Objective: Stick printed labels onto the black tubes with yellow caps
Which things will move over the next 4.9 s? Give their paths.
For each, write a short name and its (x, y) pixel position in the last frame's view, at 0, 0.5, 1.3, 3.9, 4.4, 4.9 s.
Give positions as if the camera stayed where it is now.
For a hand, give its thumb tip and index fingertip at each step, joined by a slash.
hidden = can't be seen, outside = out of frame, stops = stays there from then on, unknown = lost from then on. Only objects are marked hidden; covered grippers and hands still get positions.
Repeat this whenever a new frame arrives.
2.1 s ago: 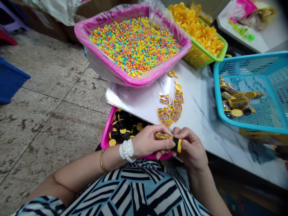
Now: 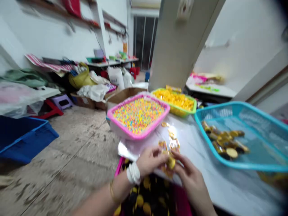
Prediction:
black tube with yellow cap: (170, 161) (166, 168) (169, 177) hidden hidden hidden
yellow printed label: (167, 156) (164, 163) (167, 171) hidden hidden hidden
left hand: (173, 159)/(166, 164) (156, 153)/(161, 167) (168, 166)/(168, 176) (171, 161)/(165, 163) (168, 167)/(169, 172) unknown
right hand: (172, 167)/(170, 155) (168, 166)/(167, 168) (174, 177)/(173, 171) (172, 159)/(167, 167) (175, 166)/(171, 174) unknown

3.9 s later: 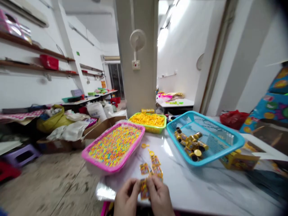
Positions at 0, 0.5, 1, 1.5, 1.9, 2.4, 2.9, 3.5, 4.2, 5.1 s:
yellow printed label: (144, 189) (147, 194) (147, 192) (147, 190) (147, 188) (140, 190) (140, 199) outside outside outside
left hand: (142, 181)/(141, 187) (142, 189)/(145, 195) unknown
right hand: (146, 179)/(146, 191) (151, 186)/(151, 197) unknown

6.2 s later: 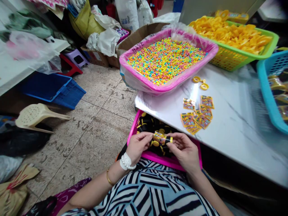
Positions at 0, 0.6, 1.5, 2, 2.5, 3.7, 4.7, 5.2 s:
yellow printed label: (159, 138) (157, 143) (161, 146) (160, 144) hidden hidden hidden hidden
black tube with yellow cap: (166, 139) (161, 144) (163, 147) (161, 145) hidden hidden hidden hidden
left hand: (153, 135)/(154, 133) (165, 147)/(165, 141) (161, 140)/(162, 142) (161, 142)/(159, 146) (165, 139)/(165, 141) (162, 124)/(163, 126) unknown
right hand: (167, 143)/(169, 137) (165, 150)/(166, 141) (163, 153)/(162, 140) (162, 152)/(161, 139) unknown

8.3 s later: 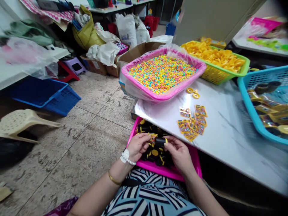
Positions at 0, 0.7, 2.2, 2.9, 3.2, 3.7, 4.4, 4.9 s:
yellow printed label: (153, 139) (149, 141) (148, 146) (151, 149) (152, 152) (162, 154) (160, 146) (163, 148)
black tube with yellow cap: (161, 142) (157, 144) (155, 150) (160, 153) (161, 158) (164, 156) (163, 147) (165, 151)
left hand: (153, 136)/(151, 137) (150, 137)/(149, 140) (148, 139)/(146, 145) (149, 144)/(151, 149) (151, 147)/(151, 138) (160, 152)/(163, 146) (164, 147)/(163, 143) (167, 145)/(163, 147)
right hand: (164, 142)/(164, 137) (158, 149)/(161, 144) (156, 153)/(155, 148) (161, 158)/(162, 150) (165, 166)/(164, 157) (167, 159)/(163, 151) (167, 153)/(167, 143) (169, 158)/(167, 149)

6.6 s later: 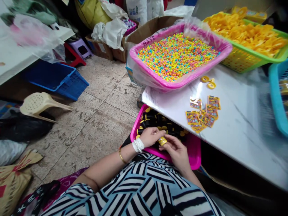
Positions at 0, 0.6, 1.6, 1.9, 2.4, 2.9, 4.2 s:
yellow printed label: (162, 140) (163, 140) (195, 129) outside hidden hidden hidden
black tube with yellow cap: (163, 142) (164, 142) (195, 130) outside hidden hidden hidden
yellow printed label: hidden hidden hidden hidden (211, 113) (169, 140) (154, 135)
left hand: (166, 130)/(160, 137) (165, 134)/(164, 140) (164, 127)/(162, 132) (163, 129)/(160, 134) (168, 126)/(163, 131) (170, 137)/(170, 134) (155, 134)/(153, 137)
right hand: (163, 143)/(163, 137) (168, 145)/(167, 140) (205, 139)/(200, 130) unknown

